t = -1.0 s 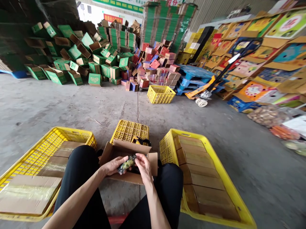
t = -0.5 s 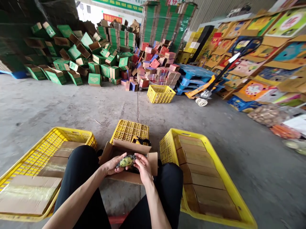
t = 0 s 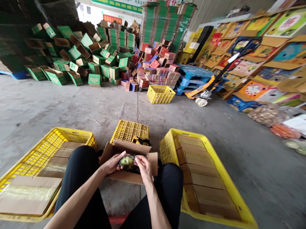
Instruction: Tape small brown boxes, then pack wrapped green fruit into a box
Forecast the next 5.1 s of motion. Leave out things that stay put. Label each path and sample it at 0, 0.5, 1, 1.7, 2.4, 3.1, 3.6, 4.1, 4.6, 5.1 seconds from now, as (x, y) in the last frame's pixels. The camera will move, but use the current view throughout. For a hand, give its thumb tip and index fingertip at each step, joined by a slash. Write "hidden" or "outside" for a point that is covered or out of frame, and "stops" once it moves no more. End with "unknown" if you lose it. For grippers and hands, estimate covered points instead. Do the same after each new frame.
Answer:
plastic-wrapped green fruit: (127, 161) (129, 158) (130, 157) (131, 158) (131, 156) (131, 156) (129, 156) (131, 159) stops
left hand: (127, 152)/(131, 156) (127, 153)/(128, 154) (125, 153)/(126, 148) (125, 152)/(129, 150) (127, 159)/(127, 144) (127, 157)/(128, 151) (128, 158)/(128, 153) (129, 156)/(133, 152) (127, 156)/(129, 155) (127, 157)/(128, 151)
right hand: (136, 157)/(134, 157) (137, 156)/(136, 156) (140, 154)/(138, 156) (137, 157)/(138, 159) (137, 157)/(137, 153) (137, 157)/(137, 153) (132, 159)/(133, 154) (138, 156)/(138, 157) (139, 156)/(139, 151) (140, 155)/(139, 155)

